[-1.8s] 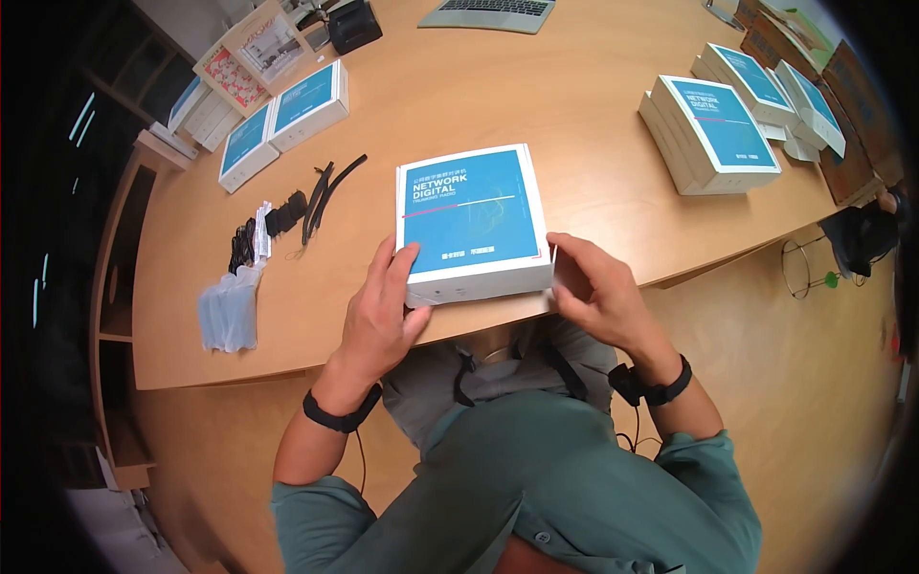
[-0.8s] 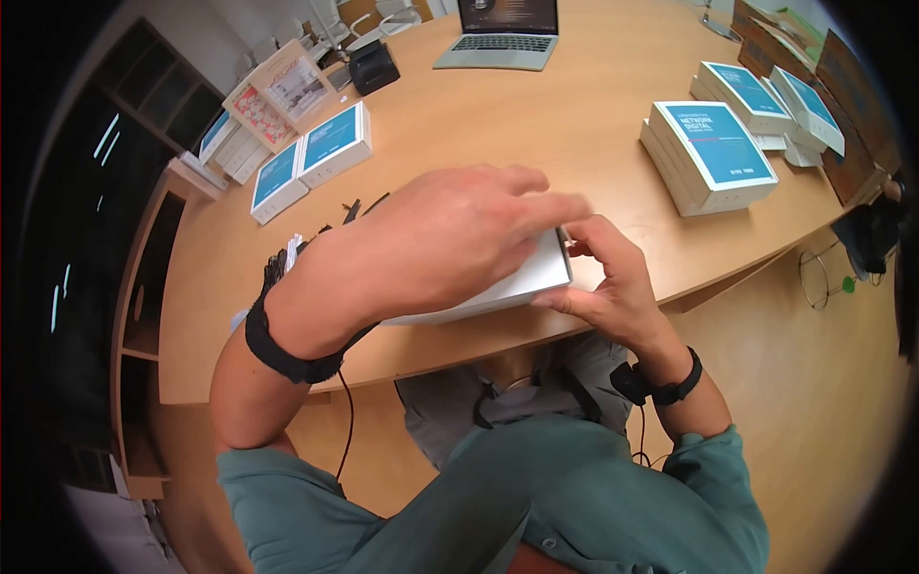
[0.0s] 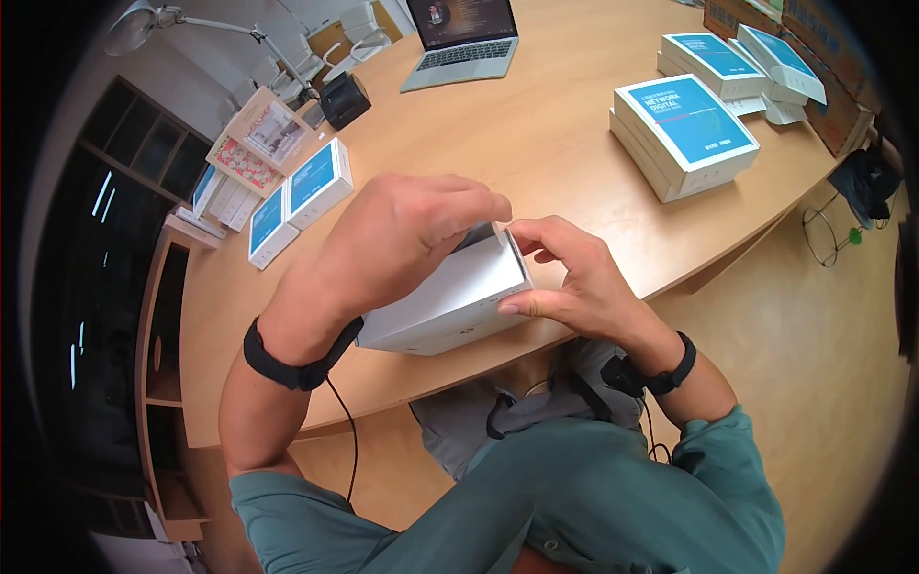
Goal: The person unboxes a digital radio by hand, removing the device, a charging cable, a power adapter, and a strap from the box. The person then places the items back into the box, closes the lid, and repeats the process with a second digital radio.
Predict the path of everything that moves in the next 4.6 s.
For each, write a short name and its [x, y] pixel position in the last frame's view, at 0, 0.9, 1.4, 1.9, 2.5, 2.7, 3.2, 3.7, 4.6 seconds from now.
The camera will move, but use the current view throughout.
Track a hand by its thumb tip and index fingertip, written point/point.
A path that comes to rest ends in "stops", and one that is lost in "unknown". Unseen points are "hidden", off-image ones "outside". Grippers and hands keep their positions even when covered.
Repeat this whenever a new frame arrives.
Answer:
blue and white radio box: [448, 294] [447, 290] [437, 284] [445, 281] [473, 290] [509, 284] [557, 224] [581, 169] [558, 131]
stack of blue and white boxes: [684, 133] [684, 133] [684, 133] [684, 133] [684, 133] [684, 133] [684, 133] [669, 119] [641, 91]
left hand: [464, 229]/[498, 218] [407, 279]/[425, 199] [324, 268]/[347, 254] [355, 282]/[363, 255] [414, 364]/[409, 338] [470, 379]/[472, 349] [527, 317]/[536, 253] [562, 239]/[568, 186] [543, 192]/[535, 140]
right hand: [506, 309]/[503, 232] [501, 305]/[499, 207] [494, 303]/[489, 211] [499, 297]/[495, 205] [561, 312]/[560, 234] [576, 310]/[578, 249] [638, 255]/[670, 202] [691, 168]/[721, 123] [692, 151]/[705, 94]

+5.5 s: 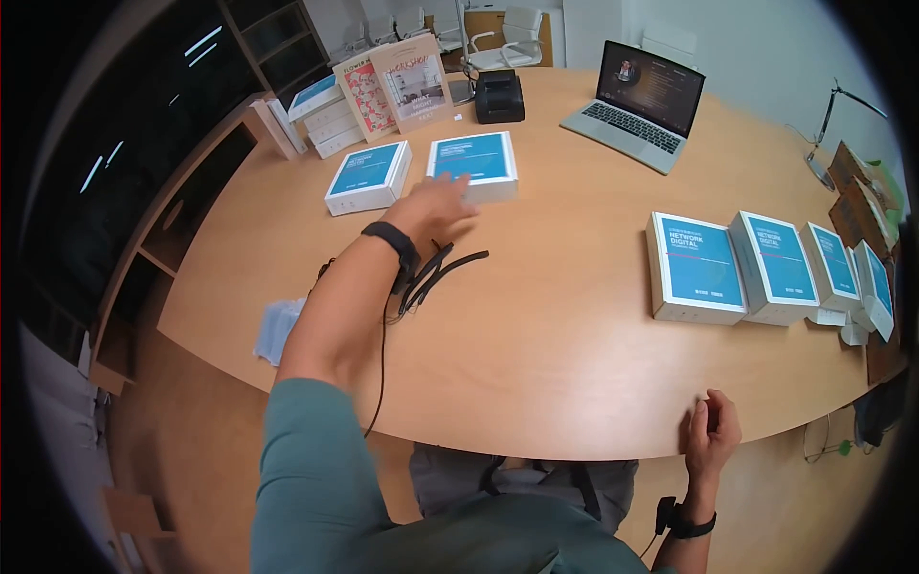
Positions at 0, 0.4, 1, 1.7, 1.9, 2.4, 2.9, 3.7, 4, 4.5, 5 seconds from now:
blue and white radio box: [472, 164] [523, 179] [564, 326] [556, 341] [562, 353] [571, 351] [564, 385] [553, 367] [550, 363] stops
left hand: [472, 209]/[456, 171] [517, 206]/[501, 166] [505, 382]/[529, 335] [498, 399]/[500, 350] [509, 413]/[505, 361] [529, 424]/[529, 371] [499, 443]/[528, 413] [522, 206]/[518, 187] [510, 233]/[505, 229] [514, 234]/[508, 214] [516, 247]/[509, 229]
right hand: [703, 402]/[710, 392] [705, 405]/[710, 396] [624, 434]/[644, 383] [602, 421]/[606, 393] [608, 422]/[616, 398] [606, 425]/[623, 389] [605, 449]/[621, 417] [598, 442]/[608, 427] [597, 442]/[608, 427] [590, 510]/[590, 499] [577, 518]/[577, 498]

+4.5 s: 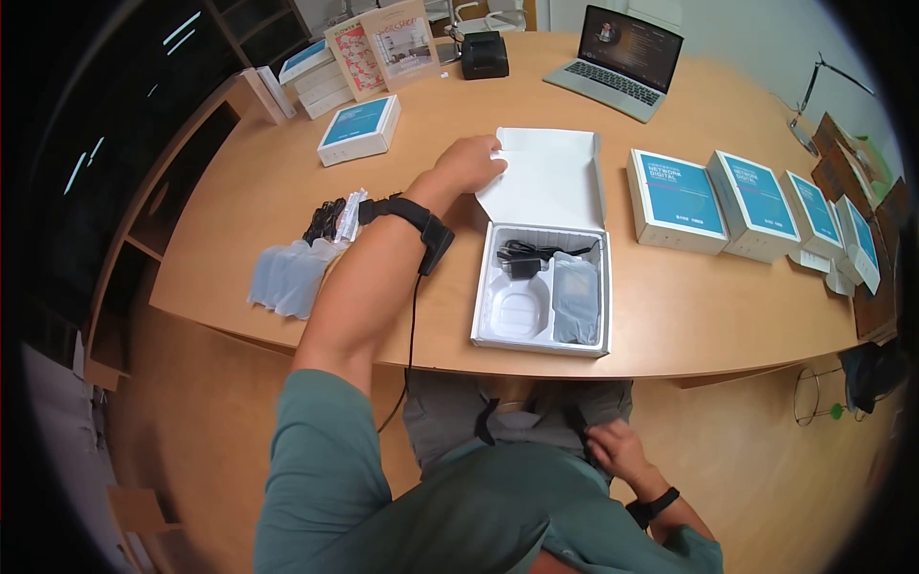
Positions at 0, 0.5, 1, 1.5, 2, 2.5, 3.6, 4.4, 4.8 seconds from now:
black power adapter: [524, 267] [524, 267] [525, 268] [479, 181] [369, 176] [390, 185] hidden [388, 185] [388, 185]
black charging cable: [531, 251] [531, 251] [531, 251] [531, 251] [531, 251] [531, 251] [466, 168] [334, 208] [299, 222]
left hand: [501, 166]/[495, 150] [504, 175]/[497, 162] [526, 256]/[528, 240] [481, 200]/[476, 178] [375, 181]/[365, 172] [390, 179]/[391, 181] [457, 188]/[452, 180] [372, 177]/[370, 172] [532, 263]/[529, 259]
right hand: [590, 444]/[588, 431] [576, 456]/[575, 434] [628, 394]/[632, 375] [572, 353]/[581, 315] stops

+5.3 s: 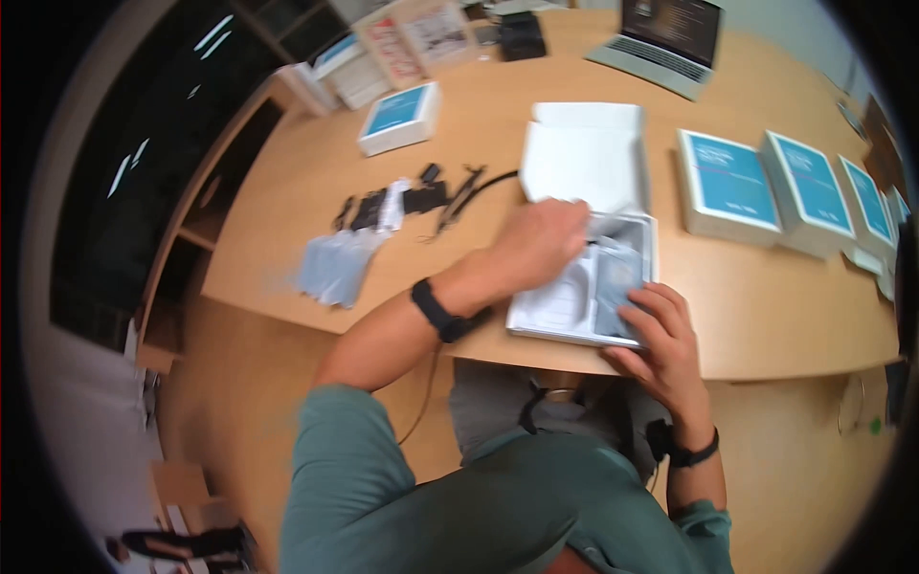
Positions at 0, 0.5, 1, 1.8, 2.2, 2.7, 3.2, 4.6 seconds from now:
blue and white radio box: [586, 273] [582, 268] [586, 273] [585, 270] [582, 267] [584, 251] [580, 266] [589, 267]
small white wrapped accessory: [586, 230] [392, 188] stops
black strap: [576, 238] [576, 238] [590, 239] [463, 180] [476, 189] stops
radio in plastic sleeve: [617, 287] [617, 287] [617, 287] [617, 287] [619, 286] [628, 276] [286, 225] [295, 260]
left hand: [580, 234]/[579, 227] [379, 195]/[376, 191] [563, 246]/[563, 241] [449, 185]/[439, 183] [614, 278]/[602, 253] [634, 299]/[630, 257] [286, 208]/[281, 195] [424, 158]/[422, 146]

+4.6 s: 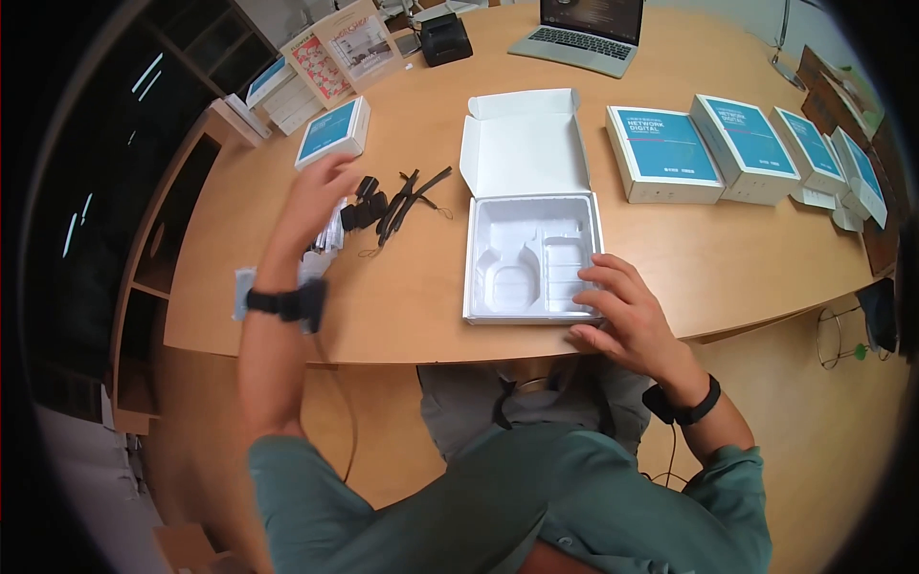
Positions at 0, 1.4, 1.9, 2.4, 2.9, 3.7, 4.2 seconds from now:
blue and white radio box: [533, 251] [523, 256] [519, 258] [518, 274] stops
left hand: [356, 172]/[354, 161] [460, 190]/[460, 197] [471, 254]/[470, 213] [463, 303]/[454, 268] [457, 304]/[459, 270] [424, 315]/[442, 278] [450, 354]/[448, 302]
right hand: [579, 330]/[585, 299] [585, 258]/[580, 203] [591, 254]/[581, 201] [595, 261]/[581, 216] [590, 351]/[592, 303] [598, 335]/[588, 305] [595, 331]/[586, 300]

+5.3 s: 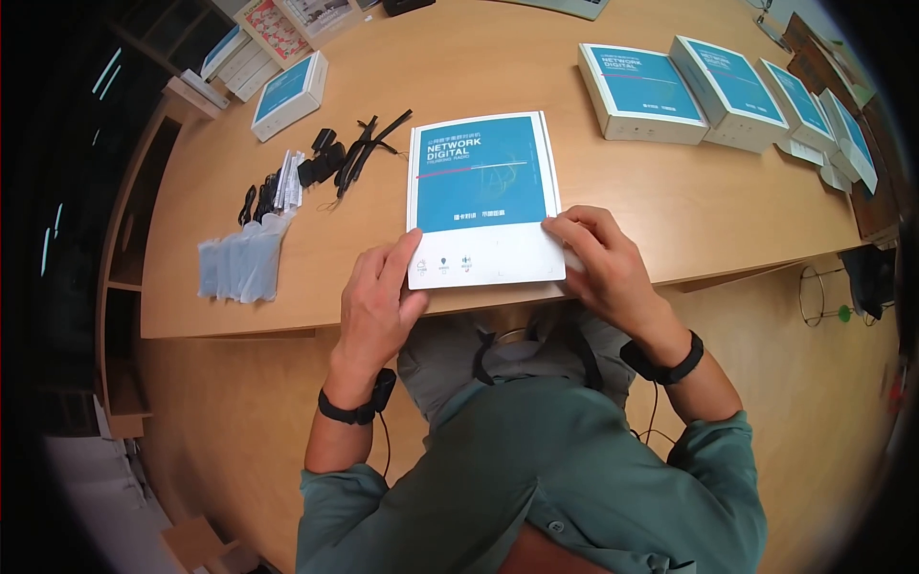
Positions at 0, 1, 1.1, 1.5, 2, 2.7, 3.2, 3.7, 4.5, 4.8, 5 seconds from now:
blue and white radio box: [482, 195] [483, 213] [486, 213] [532, 216] [553, 243] [472, 182] [474, 176] [480, 194] [638, 48] [649, 58] [652, 58]
left hand: [414, 283]/[413, 229] [382, 265]/[399, 200] [379, 220]/[409, 142] [547, 188]/[582, 167] [548, 199]/[589, 171] [349, 121]/[365, 112] [356, 107]/[371, 99] [388, 215]/[402, 150] [575, 116]/[577, 39] [614, 115]/[625, 66] [615, 111]/[624, 79]
right hand: [570, 256]/[555, 222] [570, 250]/[570, 199] [562, 247]/[567, 183] [546, 241]/[559, 130] [556, 222]/[561, 132] [555, 222]/[565, 112] [555, 227]/[575, 99] [558, 236]/[550, 164] [706, 171]/[733, 113] [707, 199]/[715, 168] [699, 204]/[706, 178]

